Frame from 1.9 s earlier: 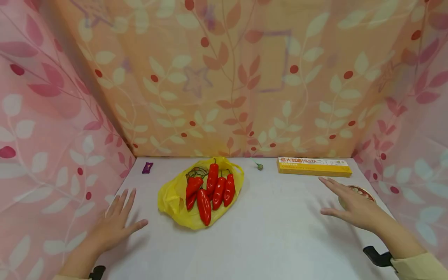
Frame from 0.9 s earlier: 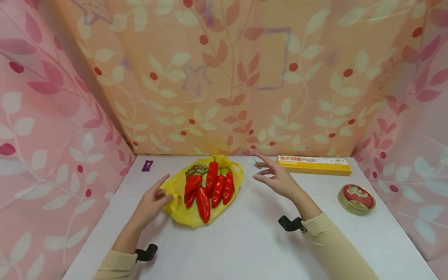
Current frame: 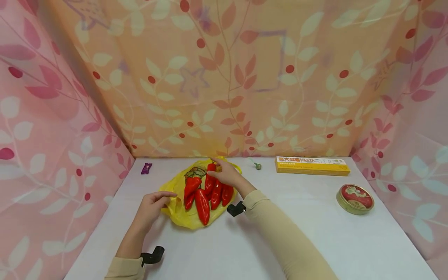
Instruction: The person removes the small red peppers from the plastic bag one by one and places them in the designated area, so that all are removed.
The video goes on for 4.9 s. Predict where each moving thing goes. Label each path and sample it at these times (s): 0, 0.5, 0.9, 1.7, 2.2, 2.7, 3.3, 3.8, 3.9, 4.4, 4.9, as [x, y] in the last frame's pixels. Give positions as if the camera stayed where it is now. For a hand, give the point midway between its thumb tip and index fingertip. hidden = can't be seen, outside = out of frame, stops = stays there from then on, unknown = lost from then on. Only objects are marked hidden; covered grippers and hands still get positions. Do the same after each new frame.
small red pepper: [210, 178] [210, 176] [211, 172] [240, 188] [273, 193] [301, 200] [326, 207] stops
right hand: [208, 166] [203, 173] [204, 171] [230, 174] [263, 181] [296, 188] [326, 202] [328, 203] [329, 203] [321, 193] [291, 180]

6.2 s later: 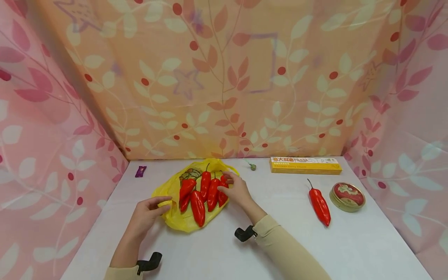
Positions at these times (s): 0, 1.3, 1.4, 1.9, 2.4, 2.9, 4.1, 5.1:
small red pepper: [223, 191] [226, 191] [227, 191] [250, 191] [280, 198] [303, 201] [305, 200] [307, 205]
right hand: [219, 180] [222, 180] [223, 180] [246, 185] [278, 192] [305, 199] [309, 204] [259, 186]

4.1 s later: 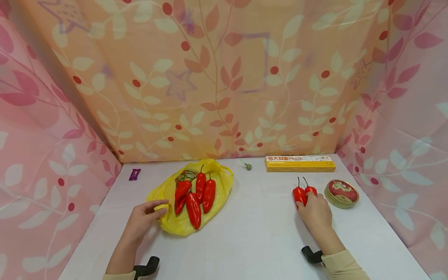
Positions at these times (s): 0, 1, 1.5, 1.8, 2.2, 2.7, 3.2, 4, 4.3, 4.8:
small red pepper: [209, 195] [209, 195] [209, 195] [209, 195] [209, 195] [211, 193] [217, 190] [235, 188] [249, 190] [275, 204]
right hand: [304, 202] [254, 186] [228, 181] [215, 182] [210, 188] [209, 190] [215, 192] [232, 191] [246, 192] [273, 202]

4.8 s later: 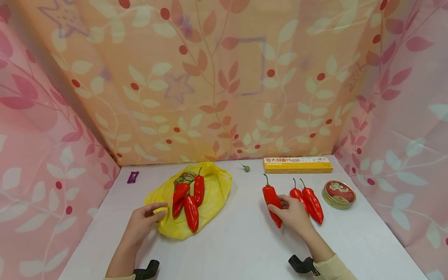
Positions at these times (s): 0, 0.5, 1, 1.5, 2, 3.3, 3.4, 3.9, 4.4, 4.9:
small red pepper: [273, 205] [285, 205] [286, 203] [288, 206] [288, 211] stops
small red pepper: [180, 192] [180, 192] [180, 192] [180, 192] [180, 192] [180, 192] [180, 192] [179, 192] [192, 181] [225, 187]
right hand: [271, 203] [286, 205] [288, 206] [291, 205] [265, 186] [183, 181] [181, 179] [176, 184] [197, 164] [218, 170]

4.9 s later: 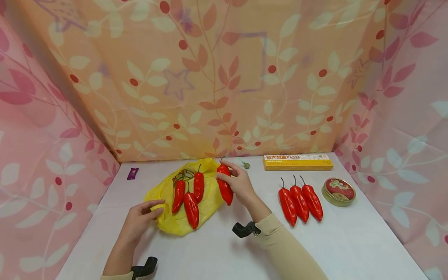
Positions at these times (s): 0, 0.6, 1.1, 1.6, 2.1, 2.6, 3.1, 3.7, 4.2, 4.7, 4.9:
small red pepper: [225, 184] [254, 199] [274, 206] [278, 207] [279, 208] [284, 210] stops
right hand: [218, 168] [248, 184] [268, 191] [270, 194] [270, 194] [262, 184] [245, 182] [224, 183] [207, 185] [191, 193] [188, 196]

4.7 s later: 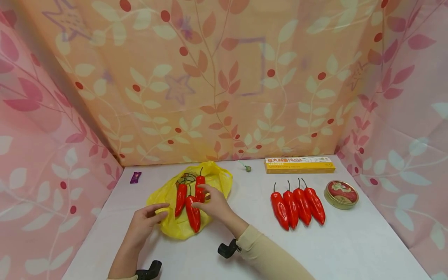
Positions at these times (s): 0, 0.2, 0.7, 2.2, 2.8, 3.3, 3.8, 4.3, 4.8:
small red pepper: [193, 214] [193, 214] [193, 212] [228, 205] [255, 208] [263, 211] [267, 213] stops
right hand: [193, 195] [189, 199] [186, 206] [222, 194] [251, 197] [258, 200] [262, 201] [259, 194] [233, 181]

